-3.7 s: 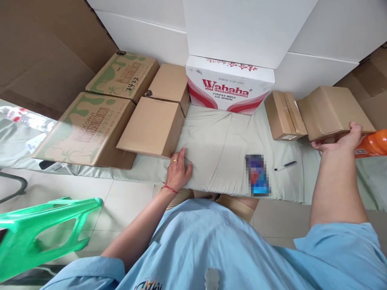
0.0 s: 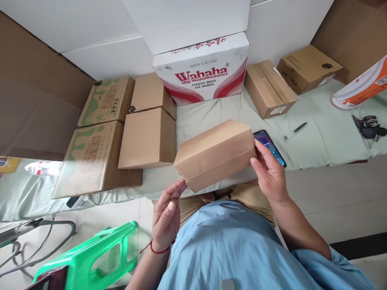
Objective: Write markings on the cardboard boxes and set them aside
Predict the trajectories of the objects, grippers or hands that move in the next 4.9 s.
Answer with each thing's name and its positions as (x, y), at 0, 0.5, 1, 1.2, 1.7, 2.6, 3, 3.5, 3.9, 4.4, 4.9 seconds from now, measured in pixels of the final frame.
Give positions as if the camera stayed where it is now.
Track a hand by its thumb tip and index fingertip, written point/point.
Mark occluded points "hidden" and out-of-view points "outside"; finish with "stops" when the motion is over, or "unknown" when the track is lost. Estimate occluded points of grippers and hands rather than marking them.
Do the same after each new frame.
plain cardboard box with a torn corner: (215, 155) (212, 153) (225, 149) (226, 155) (198, 155) (204, 159) (202, 150) (208, 147) (212, 149) (207, 143) (196, 128)
black and white marker pen: (296, 130) (296, 130) (296, 130) (296, 130) (296, 130) (296, 130) (296, 130) (296, 130) (292, 136) (321, 110) (310, 88)
left hand: (171, 201)/(179, 183) (167, 197)/(168, 178) (196, 201)/(195, 180) (202, 219)/(205, 196) (176, 187)/(171, 171) (163, 208)/(160, 179) (208, 194)/(207, 174) (213, 181)/(235, 171) (208, 197)/(218, 194) (234, 183)/(209, 167) (185, 156)/(172, 144)
right hand: (251, 159)/(253, 140) (251, 160)/(251, 141) (256, 155)/(254, 155) (260, 150)/(257, 151) (240, 170)/(235, 157) (246, 170)/(246, 149) (242, 165)/(244, 154) (254, 160)/(251, 159) (299, 135)/(292, 130) (314, 114)/(316, 108) (301, 90)/(310, 85)

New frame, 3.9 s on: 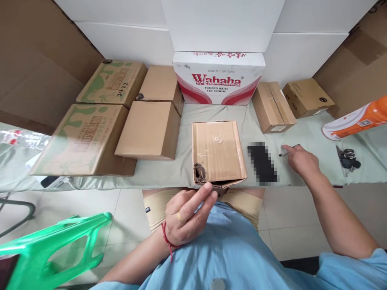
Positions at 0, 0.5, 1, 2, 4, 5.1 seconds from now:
plain cardboard box with a torn corner: (218, 153) (216, 147) (205, 130) (213, 139) (223, 132) (218, 110)
black and white marker pen: (284, 154) (313, 137) (311, 119) (272, 106) (264, 121) (303, 160)
left hand: (206, 198)/(220, 197) (232, 188)/(215, 170) (189, 155)/(178, 141) (204, 131)/(189, 127) (215, 133)/(209, 116) (218, 136)/(236, 125)
right hand: (291, 155)/(285, 148) (307, 139)/(310, 135) (304, 119)/(312, 117) (281, 88)/(257, 102) (255, 134)/(249, 125) (292, 166)/(292, 161)

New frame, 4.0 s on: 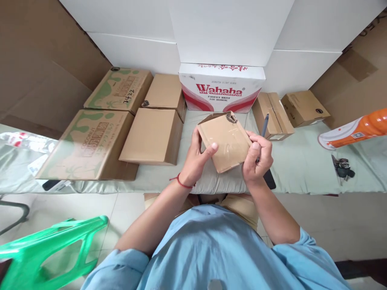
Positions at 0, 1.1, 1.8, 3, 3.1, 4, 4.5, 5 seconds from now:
plain cardboard box with a torn corner: (224, 142) (216, 120) (218, 120) (211, 118) (208, 120) (194, 141) (75, 64) (98, 76)
black and white marker pen: (263, 135) (300, 168) (292, 170) stops
black smartphone: (268, 176) (268, 176) (260, 167) (271, 141) (267, 145) (260, 165) stops
left hand: (217, 144)/(211, 127) (219, 144)/(236, 135) (220, 143)/(237, 134) (216, 144)/(230, 136) (211, 145)/(223, 132) (179, 152)/(161, 141) (55, 78)/(67, 83) unknown
right hand: (255, 145)/(249, 136) (289, 174)/(289, 169) (252, 177)/(268, 170) (237, 153)/(266, 138) (243, 154)/(268, 142) (252, 173)/(265, 164) stops

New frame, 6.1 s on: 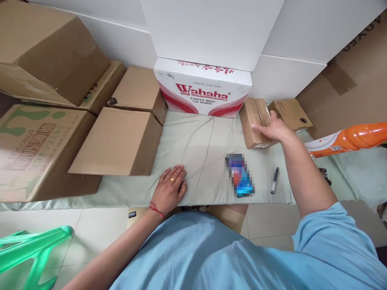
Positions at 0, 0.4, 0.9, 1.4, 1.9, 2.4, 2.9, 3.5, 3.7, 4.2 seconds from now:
long narrow taped cardboard box: (257, 122) (259, 123) (248, 159) (193, 177) (198, 179) (190, 184) (181, 195) (176, 189) (179, 188) (189, 186)
left hand: (184, 182)/(188, 172) (184, 182)/(190, 173) (181, 180)/(185, 172) (169, 181)/(156, 157) (165, 199)/(155, 172) (147, 227)/(132, 202) unknown
right hand: (251, 126)/(271, 112) (252, 137)/(270, 123) (276, 179)/(259, 170) (231, 176)/(233, 168) (223, 202)/(232, 185) (228, 198)/(232, 192) (222, 222)/(230, 196) (218, 223)/(225, 203) (223, 214)/(234, 189) (229, 200)/(231, 184)

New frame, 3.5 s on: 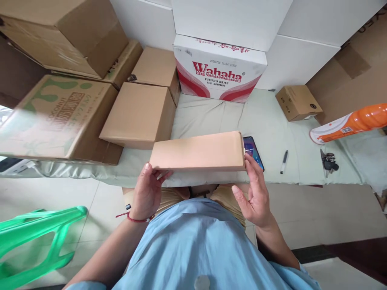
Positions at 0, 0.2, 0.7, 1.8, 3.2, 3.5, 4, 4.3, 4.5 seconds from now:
long narrow taped cardboard box: (198, 152) (201, 152) (206, 157) (199, 155) (211, 162) stops
black and white marker pen: (284, 161) (284, 161) (284, 161) (284, 161) (284, 161) (284, 161) (281, 155) (282, 126) (214, 112)
left hand: (150, 162)/(157, 164) (137, 166)/(151, 166) (154, 163)/(164, 164) (151, 176)/(150, 166) (188, 135)/(182, 124) (198, 165)/(196, 155) (233, 208)/(232, 167) (228, 204)/(231, 165) (229, 204)/(228, 163)
right hand: (236, 187)/(247, 161) (240, 181)/(251, 156) (242, 174)/(243, 161) (238, 184)/(244, 163) (230, 217)/(226, 197) (286, 167)/(282, 162) (289, 157)/(287, 157) (269, 128)/(270, 130) (202, 115)/(205, 120)

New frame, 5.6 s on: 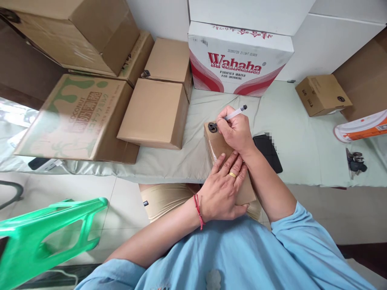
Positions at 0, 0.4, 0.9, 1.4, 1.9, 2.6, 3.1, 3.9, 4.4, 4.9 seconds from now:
long narrow taped cardboard box: (229, 162) (229, 162) (229, 162) (229, 162) (229, 162) (228, 162) (229, 161) (230, 154) stops
black and white marker pen: (232, 115) (234, 117) (230, 115) (234, 114) (237, 117) (233, 118) (285, 131) (298, 156) stops
black smartphone: (268, 153) (268, 153) (268, 153) (268, 153) (268, 153) (268, 153) (268, 153) (265, 154) (264, 154) (253, 138)
left hand: (250, 207)/(248, 164) (250, 207)/(248, 164) (250, 207)/(248, 164) (250, 207)/(248, 164) (250, 207)/(248, 164) (249, 207)/(247, 165) (247, 207)/(248, 166) (229, 192)/(244, 165) (234, 190)/(244, 162) (236, 188)/(244, 162)
right hand: (218, 120)/(220, 125) (222, 119)/(227, 126) (217, 117)/(219, 123) (223, 115)/(225, 121) (225, 118)/(230, 124) (219, 122)/(222, 127) (273, 123)/(268, 120) (262, 167)/(276, 156) (259, 164)/(275, 155) (247, 157)/(266, 136)

